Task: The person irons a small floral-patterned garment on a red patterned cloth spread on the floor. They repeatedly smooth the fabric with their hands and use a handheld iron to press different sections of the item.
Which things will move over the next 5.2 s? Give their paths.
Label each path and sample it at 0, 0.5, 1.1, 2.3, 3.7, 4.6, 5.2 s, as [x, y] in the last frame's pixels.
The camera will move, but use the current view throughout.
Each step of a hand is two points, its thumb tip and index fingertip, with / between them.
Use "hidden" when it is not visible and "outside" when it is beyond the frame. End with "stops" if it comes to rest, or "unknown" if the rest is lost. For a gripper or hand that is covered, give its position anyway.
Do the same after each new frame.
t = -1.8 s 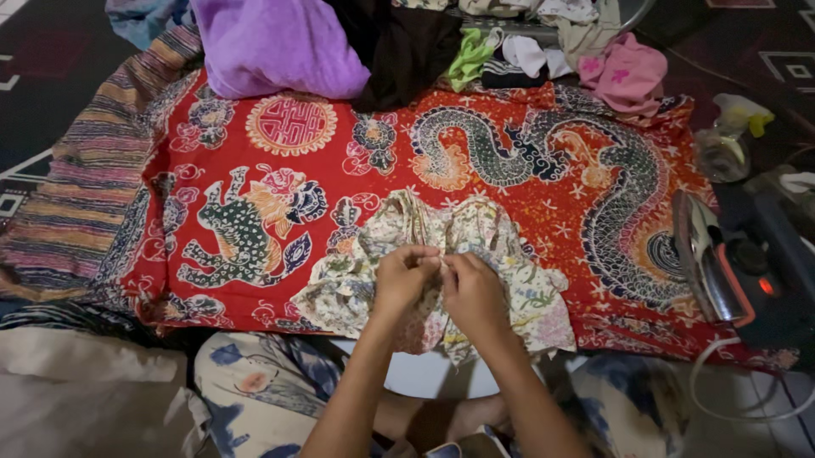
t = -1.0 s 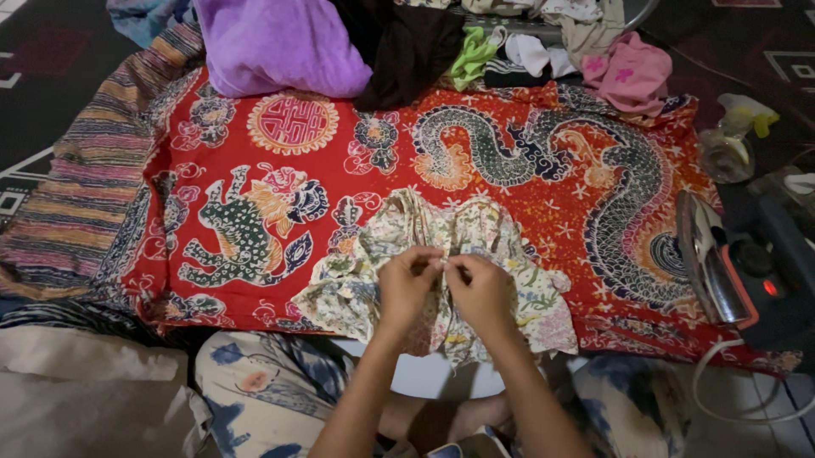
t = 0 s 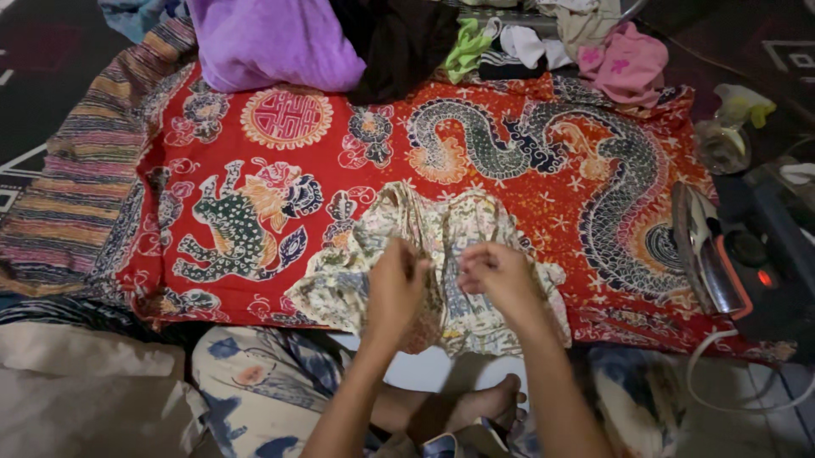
left hand: [426, 263]/[412, 259] [431, 287]/[424, 282] [427, 285]/[431, 274] [428, 289]/[426, 277] [431, 302]/[416, 269] [431, 291]/[416, 268] [437, 286]/[428, 273]
right hand: [469, 261]/[461, 255] [454, 292]/[450, 285] [451, 305]/[450, 299] [444, 292]/[452, 290] [441, 297]/[444, 302] [443, 294]/[443, 297] [447, 289]/[444, 295]

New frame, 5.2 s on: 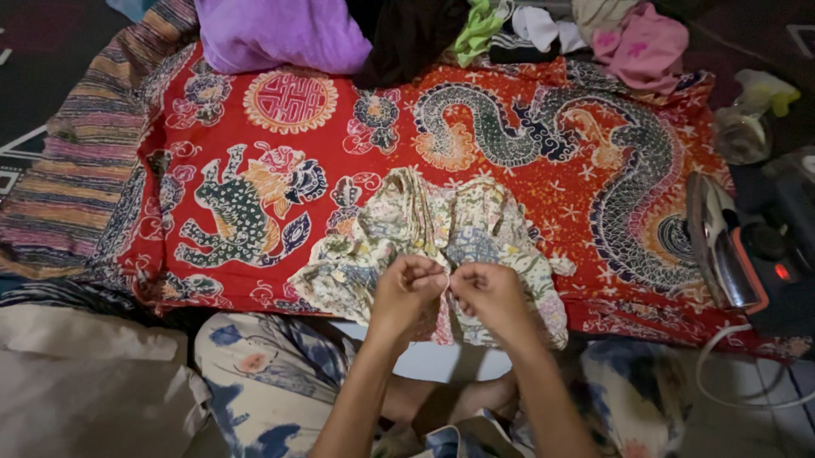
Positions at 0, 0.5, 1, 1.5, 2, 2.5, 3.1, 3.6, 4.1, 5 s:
small cream floral garment: [438, 252] [440, 253] [441, 249] [444, 246] [452, 258] [605, 14] [507, 171] [526, 176] [544, 191] [489, 188]
left hand: [442, 279]/[433, 264] [442, 278]/[440, 278] [443, 268]/[445, 273] [452, 272]/[452, 260] [417, 182]/[405, 183] [433, 52]/[428, 29] [484, 232]/[453, 225] [488, 226]/[494, 199] [463, 139]/[472, 120] [431, 239]/[425, 204]
right hand: [453, 281]/[450, 287] [446, 288]/[444, 279] [454, 273]/[452, 267] [465, 270]/[462, 265] [505, 207]/[516, 191] [680, 129]/[692, 96] [575, 232]/[598, 214] [624, 215]/[614, 222] [661, 191]/[675, 162] [573, 265]/[571, 253]

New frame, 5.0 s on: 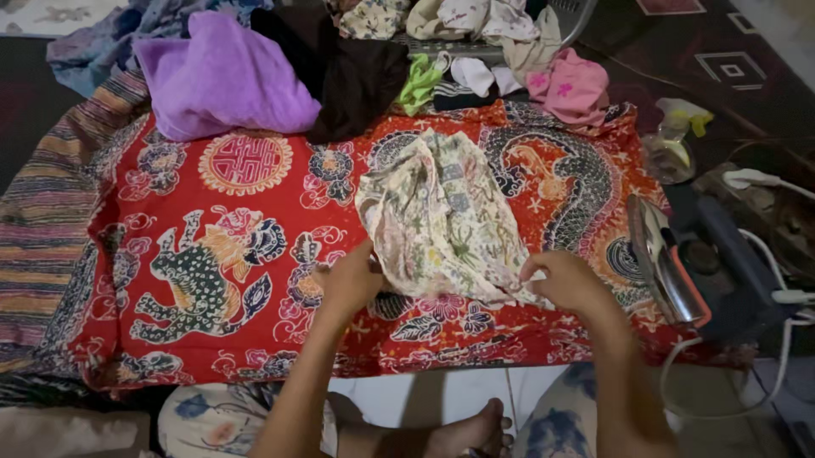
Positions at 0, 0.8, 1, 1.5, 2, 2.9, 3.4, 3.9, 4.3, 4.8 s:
small cream floral garment: [442, 223] [452, 228] [450, 231] [432, 218] [449, 235] [466, 237] [408, 241] [391, 231] [412, 237] [432, 124]
dark clothes iron with orange trim: [700, 267] [686, 275] [665, 246] [453, 257] [464, 235] [560, 246] [600, 245] [583, 255] stops
left hand: [392, 276]/[385, 243] [437, 270]/[427, 245] [407, 235]/[395, 221] [402, 247]/[409, 240] [405, 256]/[411, 250] [396, 257]/[403, 248] [332, 254]/[330, 220] [419, 310]/[411, 296] [286, 247]/[285, 237] [270, 131]/[271, 119]
right hand: [528, 287]/[524, 275] [692, 233]/[754, 210] [672, 213]/[713, 190] [471, 227]/[490, 203] [500, 195]/[517, 172] [579, 208]/[605, 191] [582, 204]/[618, 171] [436, 179]/[440, 182] [527, 137]/[536, 115] [578, 97]/[591, 76]

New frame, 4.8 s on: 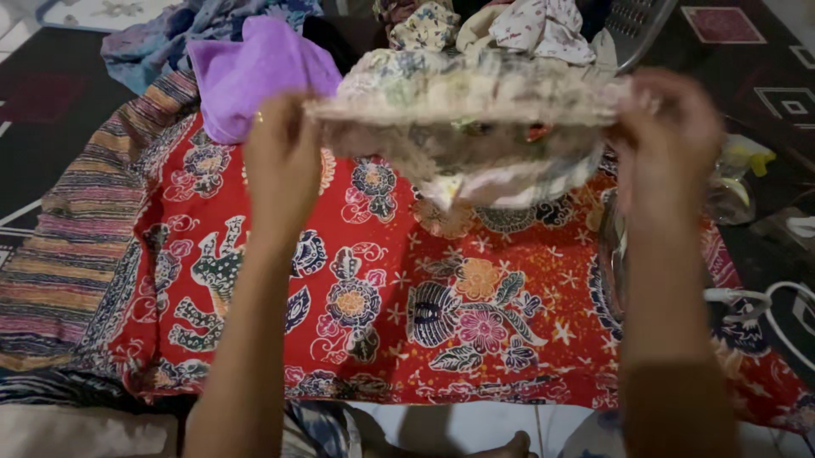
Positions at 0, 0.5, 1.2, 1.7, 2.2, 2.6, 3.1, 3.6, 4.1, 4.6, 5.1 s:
small cream floral garment: [471, 121] [441, 224] [435, 229] [432, 221] [434, 222] [437, 224] [443, 227] [439, 227] [438, 226] [443, 228] [453, 227]
dark clothes iron with orange trim: [619, 254] [619, 254] [639, 266] [477, 293] [490, 288] [495, 292] [450, 303] [457, 300] [447, 298] [441, 308] [524, 289]
left hand: [311, 117]/[313, 105] [363, 278]/[353, 278] [341, 277]/[319, 263] [333, 274]/[331, 273] [330, 282]/[331, 274] [325, 286]/[327, 272] [321, 273]/[316, 275] [308, 271]/[296, 269] [305, 273]/[297, 273] stops
right hand: [619, 103]/[635, 82] [539, 270]/[542, 258] [642, 232]/[671, 219] [463, 265]/[479, 267] [499, 261]/[526, 271] [506, 257]/[531, 278] [434, 275]/[474, 289] [488, 265]/[511, 273] [457, 264]/[472, 286] [448, 277]/[482, 288] [557, 245]/[574, 253]

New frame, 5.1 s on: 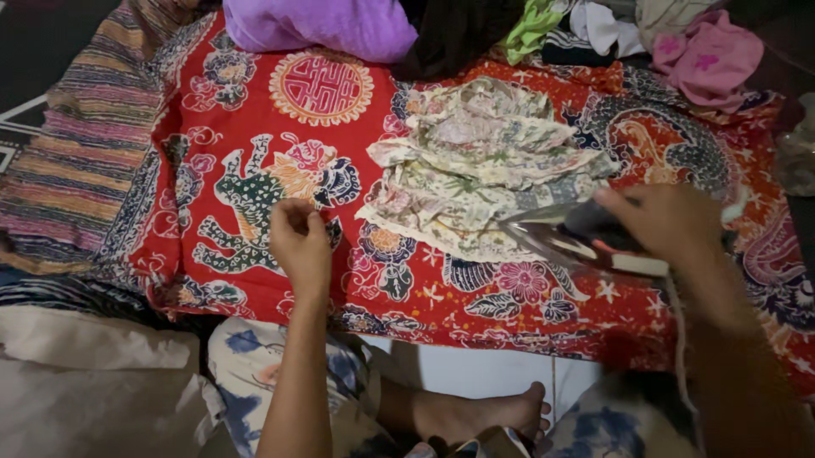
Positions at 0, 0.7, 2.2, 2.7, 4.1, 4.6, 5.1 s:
small cream floral garment: [479, 170] [483, 166] [463, 171] [463, 157] [458, 176] [455, 178] [457, 196]
dark clothes iron with orange trim: [599, 239] [484, 251] [567, 252] [489, 238] [701, 228] stops
left hand: [313, 211]/[309, 206] [352, 206]/[343, 212] [310, 210]/[300, 208] [309, 206]/[297, 206] [407, 263]/[412, 245] [367, 253]/[366, 239] [394, 282]/[395, 256]
right hand: [595, 198]/[610, 209] [456, 212]/[498, 231] [562, 201]/[580, 221] [451, 198]/[492, 220] [579, 250]/[562, 234] [579, 252]/[573, 238] [623, 258]/[614, 250]

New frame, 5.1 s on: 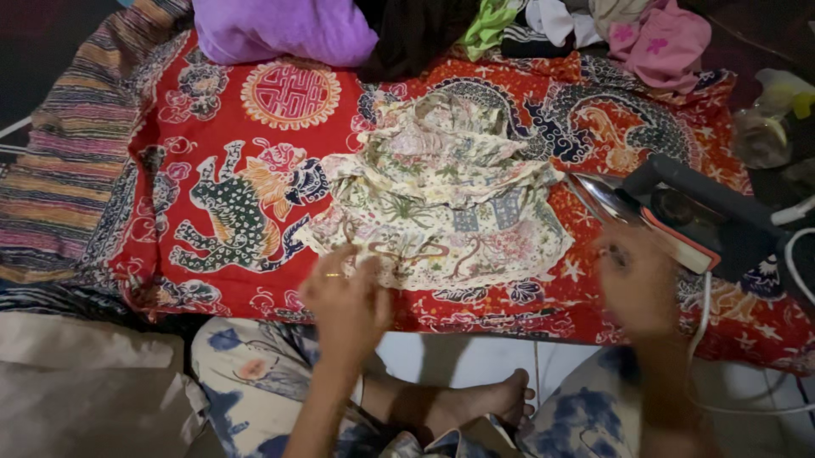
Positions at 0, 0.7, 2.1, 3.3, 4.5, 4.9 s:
small cream floral garment: [439, 200] [439, 200] [457, 199] [445, 205] [442, 200] [435, 211]
dark clothes iron with orange trim: [681, 216] [657, 220] [414, 281] [536, 271] [673, 240] [673, 240]
left hand: [381, 288]/[381, 262] [411, 293]/[396, 267] [314, 245]/[293, 240] [300, 242]/[281, 237] [319, 240]/[298, 240] [312, 260]/[303, 243]
right hand: [607, 253]/[598, 245] [654, 168]/[696, 163] [388, 267]/[420, 241] [514, 264]/[540, 246] [580, 239]/[575, 212] [536, 276]/[534, 266]

